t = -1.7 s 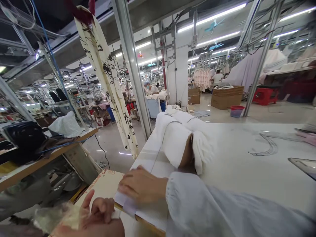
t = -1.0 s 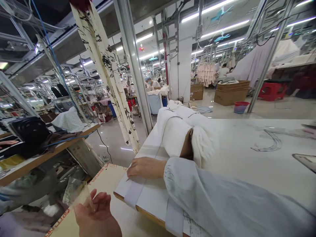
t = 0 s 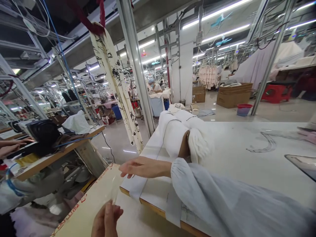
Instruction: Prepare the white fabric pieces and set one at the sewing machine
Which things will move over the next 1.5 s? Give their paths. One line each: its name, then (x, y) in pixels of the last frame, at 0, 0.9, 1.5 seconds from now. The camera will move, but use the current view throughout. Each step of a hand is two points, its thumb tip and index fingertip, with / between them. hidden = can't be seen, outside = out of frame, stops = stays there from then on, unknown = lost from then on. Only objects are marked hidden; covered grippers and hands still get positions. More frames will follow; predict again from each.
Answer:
strip of clear tape: (114, 186) (127, 175) (131, 175)
left hand: (113, 202)/(110, 204) (117, 175)/(115, 176) (125, 177)/(121, 182)
right hand: (120, 171)/(119, 173) (129, 166)/(128, 166) (136, 162)/(137, 161)

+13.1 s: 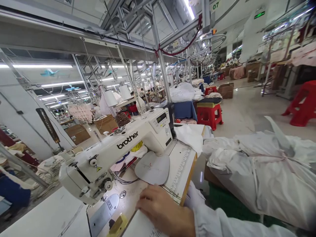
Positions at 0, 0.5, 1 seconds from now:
right hand: (140, 209)/(138, 210) (166, 159)/(161, 156) (163, 167)/(162, 163)

